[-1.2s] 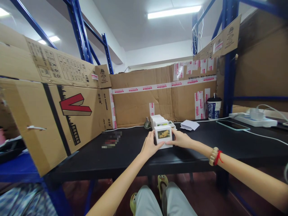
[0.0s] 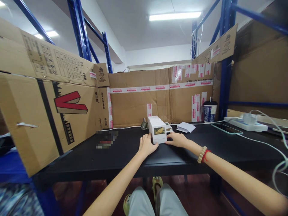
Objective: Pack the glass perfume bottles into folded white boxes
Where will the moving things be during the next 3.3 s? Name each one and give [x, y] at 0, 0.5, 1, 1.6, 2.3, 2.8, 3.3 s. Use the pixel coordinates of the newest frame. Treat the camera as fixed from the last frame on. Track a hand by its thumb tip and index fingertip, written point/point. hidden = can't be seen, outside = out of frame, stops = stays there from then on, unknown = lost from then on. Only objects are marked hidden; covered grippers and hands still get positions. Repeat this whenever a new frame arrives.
flat white box blank: [186, 127] [186, 127] [186, 127] [189, 125] [189, 126] [180, 114] [164, 127]
left hand: [156, 142]/[152, 134] [158, 141]/[161, 139] [173, 152]/[172, 152] [164, 188]/[158, 183] unknown
right hand: [165, 142]/[166, 139] [173, 133]/[175, 131] [175, 133]/[181, 131] [175, 134]/[178, 133] [178, 133]/[181, 133] [182, 120]/[180, 114] [174, 121]/[171, 124]

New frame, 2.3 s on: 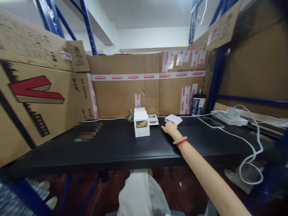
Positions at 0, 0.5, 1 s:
flat white box blank: [174, 119] [163, 108] [141, 122]
right hand: [162, 127]/[166, 126] [165, 114]/[164, 108] [151, 117]/[147, 120]

